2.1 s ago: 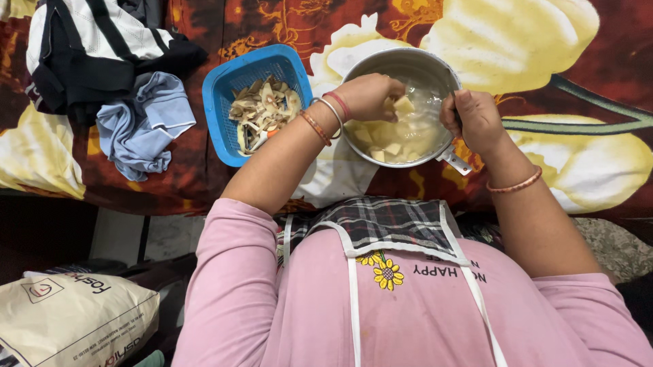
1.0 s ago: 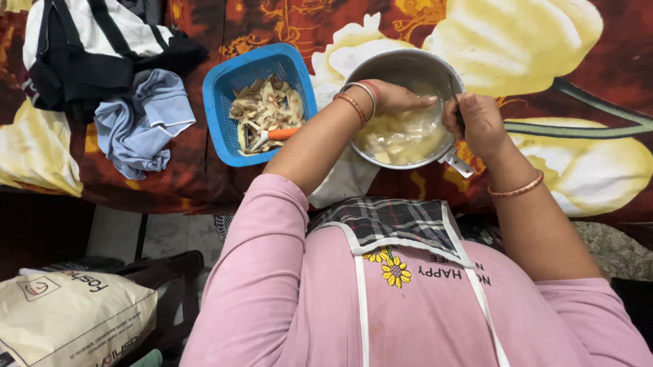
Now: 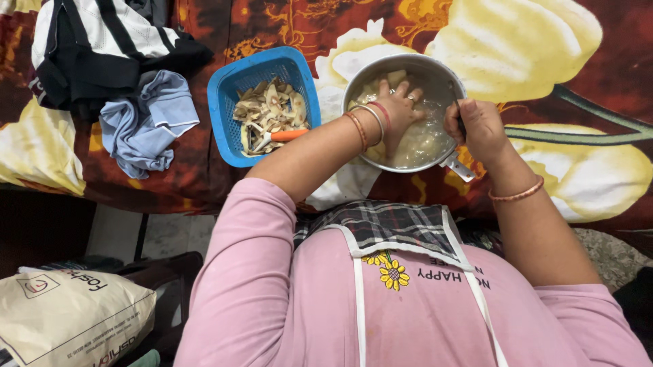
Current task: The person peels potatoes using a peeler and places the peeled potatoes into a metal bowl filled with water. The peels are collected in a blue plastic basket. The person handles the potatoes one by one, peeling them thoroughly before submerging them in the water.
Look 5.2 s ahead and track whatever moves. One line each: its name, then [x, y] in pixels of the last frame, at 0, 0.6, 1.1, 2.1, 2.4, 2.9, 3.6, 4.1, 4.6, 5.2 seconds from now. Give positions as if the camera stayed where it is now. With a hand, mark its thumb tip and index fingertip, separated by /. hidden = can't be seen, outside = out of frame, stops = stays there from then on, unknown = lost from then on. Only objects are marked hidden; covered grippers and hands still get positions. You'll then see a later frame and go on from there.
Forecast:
dark-bladed knife: [457, 110] [455, 110] [452, 111] [431, 107] [425, 113] [423, 115] [424, 116] [413, 122] [430, 122] [430, 107]
peeled potato piece: hidden hidden hidden [418, 122] [421, 121] [423, 132] [426, 126] [423, 118] [425, 108] hidden
bunch of potato chunks: [393, 117] [394, 136] [398, 145] [421, 148] stops
left hand: [383, 163]/[425, 116] [400, 152]/[405, 132] [397, 160]/[416, 145] [420, 132]/[427, 100] [430, 133]/[432, 105] [428, 139]/[429, 121] [429, 133]/[429, 126] [429, 125]/[428, 122] [416, 114]/[427, 97] [410, 169]/[412, 146]
right hand: [469, 100]/[454, 131] [466, 102]/[452, 134] [465, 103]/[451, 133] [421, 140]/[447, 130] [421, 143]/[447, 121] [423, 142]/[448, 125] [424, 137]/[448, 130] [423, 135]/[440, 135] [440, 115]/[449, 142] [444, 102]/[447, 134]

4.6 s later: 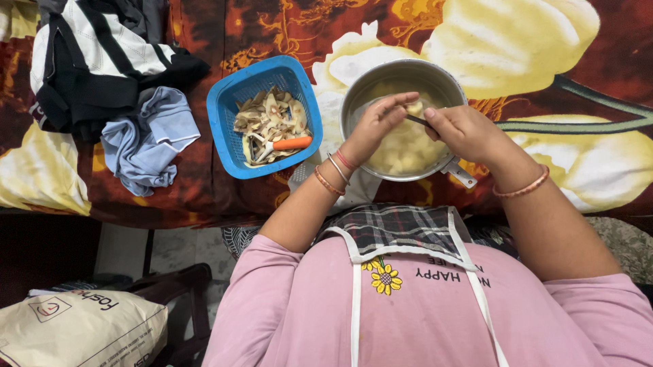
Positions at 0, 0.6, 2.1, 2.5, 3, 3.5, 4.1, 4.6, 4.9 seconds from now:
dark-bladed knife: [419, 121] [419, 106] [422, 106] [407, 109] [402, 112] [399, 122] [404, 118] [402, 105] [403, 117]
peeled potato piece: hidden hidden [400, 107] [401, 123] [403, 122] [410, 121] [417, 114] hidden hidden
left hand: [405, 114]/[415, 96] [406, 168]/[407, 145] [409, 118]/[407, 112] [413, 128]/[410, 135] [416, 128]/[409, 139] [409, 119]/[409, 137] [413, 156]/[423, 96] [408, 157]/[397, 135] [400, 157]/[391, 141]
right hand: [429, 113]/[441, 139] [432, 101]/[438, 131] [416, 134]/[438, 125] [407, 140]/[432, 121] [406, 139]/[430, 124] [403, 134]/[428, 131] [415, 128]/[431, 128] [401, 121]/[423, 109] [410, 127]/[423, 115]

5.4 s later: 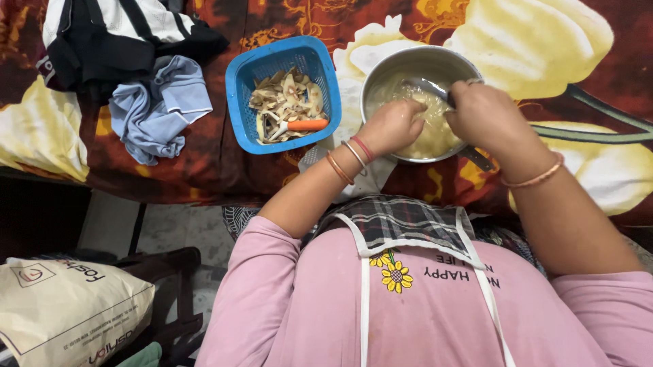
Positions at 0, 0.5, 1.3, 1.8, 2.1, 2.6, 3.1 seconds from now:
metal pot with handle: [422, 104] [422, 104] [406, 98] [412, 92] [417, 108] [398, 143] [324, 144]
dark-bladed knife: [435, 91] [448, 68] [423, 76] [438, 70] [444, 91] [423, 141] [342, 133]
bunch of potato chunks: [428, 133] [428, 133] [399, 120] [398, 114] [397, 130] [385, 155] [322, 151]
left hand: [421, 121]/[423, 112] [425, 88]/[425, 88] [391, 109]/[390, 98] [399, 105]/[392, 95] [401, 126]/[391, 115] [381, 153]/[375, 150] [331, 174]/[322, 166]
right hand: [452, 113]/[455, 102] [437, 93]/[440, 85] [434, 92]/[446, 90] [446, 88]/[453, 84] [451, 111]/[461, 107] [425, 142]/[431, 140] [351, 151]/[354, 130]

